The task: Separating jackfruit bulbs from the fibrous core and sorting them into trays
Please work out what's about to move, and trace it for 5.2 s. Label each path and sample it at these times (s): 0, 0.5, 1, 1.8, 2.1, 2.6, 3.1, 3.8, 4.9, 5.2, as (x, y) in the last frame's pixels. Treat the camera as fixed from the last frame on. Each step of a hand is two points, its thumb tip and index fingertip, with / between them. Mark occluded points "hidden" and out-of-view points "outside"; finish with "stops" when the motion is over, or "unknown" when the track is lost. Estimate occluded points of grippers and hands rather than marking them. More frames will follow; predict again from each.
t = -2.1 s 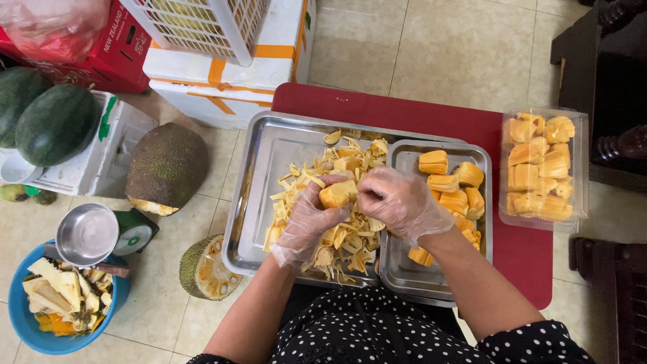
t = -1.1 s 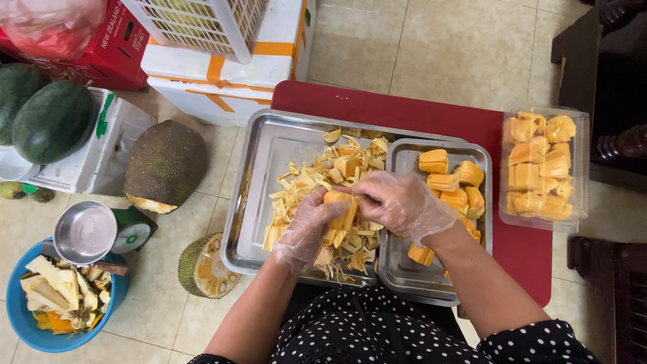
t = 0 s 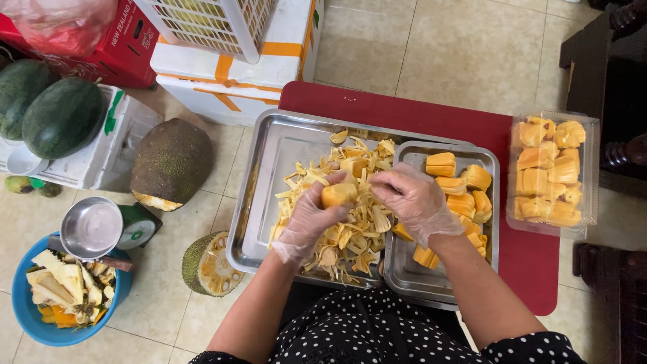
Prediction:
yellow jackfruit bulb: (339, 194) (354, 213) (340, 196) (366, 190) (373, 188) (404, 183) (401, 203) (485, 153) (423, 184) hidden
left hand: (354, 210)/(347, 174) (361, 228)/(340, 164) (353, 213)/(315, 159) (344, 205)/(287, 153) (363, 222)/(337, 166) (320, 192)/(322, 182) (346, 190)/(348, 188) (330, 201)/(331, 192) (319, 207)/(319, 199) (319, 211)/(312, 212)
right hand: (370, 188)/(370, 182) (359, 177)/(366, 182) (359, 210)/(351, 191) (395, 253)/(375, 202) (382, 204)/(357, 185) (420, 201)/(389, 180) (421, 218)/(386, 201) (478, 177)/(474, 151) (424, 191)/(422, 174) (355, 171)/(345, 165)

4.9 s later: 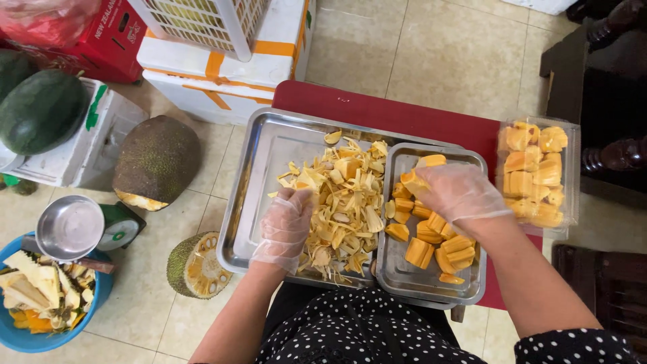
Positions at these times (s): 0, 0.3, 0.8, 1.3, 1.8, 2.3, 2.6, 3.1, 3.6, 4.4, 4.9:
yellow jackfruit bulb: (348, 168) (342, 167) (343, 149) (366, 163) (353, 186) (358, 178) (358, 174) (337, 179) (338, 181) (325, 200) (332, 215)
left hand: (312, 206)/(313, 198) (312, 210)/(305, 211) (309, 215)/(308, 191) (318, 211)/(323, 204) (343, 213)/(340, 205) (323, 210)/(322, 181) (341, 209)/(314, 180) (336, 212)/(316, 162) (289, 193)/(283, 180) (324, 208)/(321, 179) (329, 215)/(334, 189)
right hand: (418, 191)/(415, 174) (350, 170)/(340, 164) (349, 157)/(338, 133) (382, 171)/(363, 145) (376, 192)/(360, 170) (377, 181)/(366, 166) (376, 181)/(361, 161) (354, 185)/(345, 167) (354, 186)/(348, 172) (346, 203)/(342, 173) (357, 195)/(347, 187)

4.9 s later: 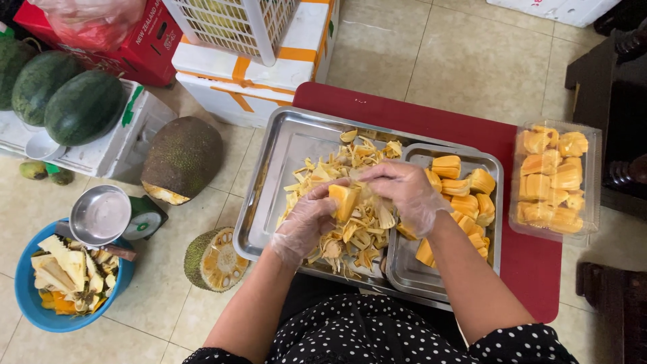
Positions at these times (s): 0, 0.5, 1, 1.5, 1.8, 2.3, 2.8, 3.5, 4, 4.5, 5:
yellow jackfruit bulb: (343, 201) (346, 199) (347, 197) (355, 205) (358, 209) (358, 195) (352, 186) (347, 185) (349, 194) (340, 182) (347, 183)
left hand: (340, 202)/(346, 179) (362, 225)/(348, 186) (361, 218)/(347, 181) (363, 222)/(361, 189) (370, 223)/(370, 193) (362, 214)/(366, 178) (349, 195)/(351, 162) (348, 192)/(341, 171) (344, 196)/(356, 174) (333, 186)/(342, 166) (343, 190)/(346, 169)
right hand: (368, 183)/(358, 174) (358, 197)/(357, 193) (366, 187)/(362, 184) (368, 203)/(369, 197) (371, 201)/(380, 208) (384, 184)/(381, 190) (372, 192)/(372, 181) (364, 193)/(365, 191) (382, 175)/(384, 179) (361, 190)/(366, 185) (362, 192)/(364, 190)

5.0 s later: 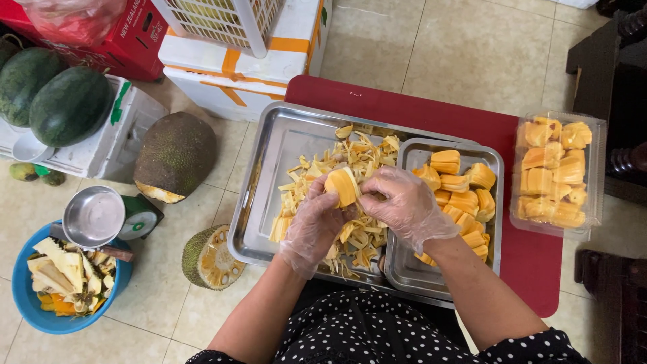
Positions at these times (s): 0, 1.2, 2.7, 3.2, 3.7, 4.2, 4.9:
yellow jackfruit bulb: (342, 187) (346, 191) (343, 191) (348, 190) (357, 206) stops
left hand: (338, 195)/(340, 172) (346, 196)/(340, 180) (334, 195)/(348, 170) (333, 182)/(358, 186) (346, 182)/(371, 197) (352, 189)/(367, 200) (357, 192)/(357, 200)
right hand: (358, 196)/(360, 194) (361, 197)/(370, 199) (368, 191)/(370, 193) (365, 187)/(358, 177) (364, 201)/(365, 198) (367, 202)/(369, 202) (366, 200)/(373, 205)

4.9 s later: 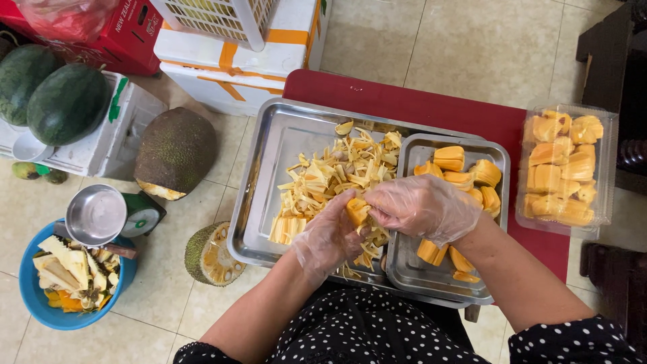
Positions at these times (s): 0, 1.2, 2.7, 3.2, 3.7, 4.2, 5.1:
yellow jackfruit bulb: (358, 210) (357, 205) (335, 222) (343, 225) (335, 222) (326, 203) (334, 211)
left hand: (358, 193)/(358, 201) (352, 190)/(367, 197) (345, 231)/(328, 166) (351, 247)/(338, 173) (337, 250)/(334, 158) (335, 205)/(308, 157) (346, 213)/(313, 171)
right hand: (366, 203)/(375, 208) (383, 192)/(376, 190) (377, 195)/(359, 179) (358, 200)/(356, 201) (363, 203)/(360, 165) (350, 212)/(357, 170) (362, 238)/(364, 185)

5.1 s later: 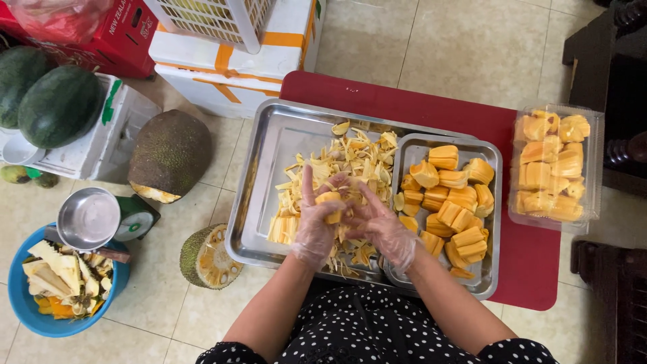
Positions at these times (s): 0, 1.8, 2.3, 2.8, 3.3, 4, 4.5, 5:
yellow jackfruit bulb: (330, 206) (334, 217) (453, 182) (426, 197) (424, 204) (422, 215) stops
jackfruit chunk with pale fibers: (314, 175) (314, 175) (314, 175) (314, 175) (314, 175) (310, 170) (307, 167) (323, 189)
clump of pale jackfruit fibers: (354, 188) (360, 155) (502, 134) (481, 140) (402, 154) hidden hidden hidden
left hand: (341, 207)/(309, 167) (339, 215)/(313, 169) (315, 177)/(333, 191) (294, 185)/(300, 180) (285, 193)/(288, 183) (331, 186)/(311, 151) (309, 185)/(288, 140) (321, 196)/(291, 153)
right hand: (357, 233)/(358, 182) (328, 223)/(336, 199) (438, 196)/(462, 175) (432, 195)/(449, 184) (399, 208)/(401, 206) (344, 210)/(347, 213) (341, 230)/(352, 232) (338, 200)/(349, 158)

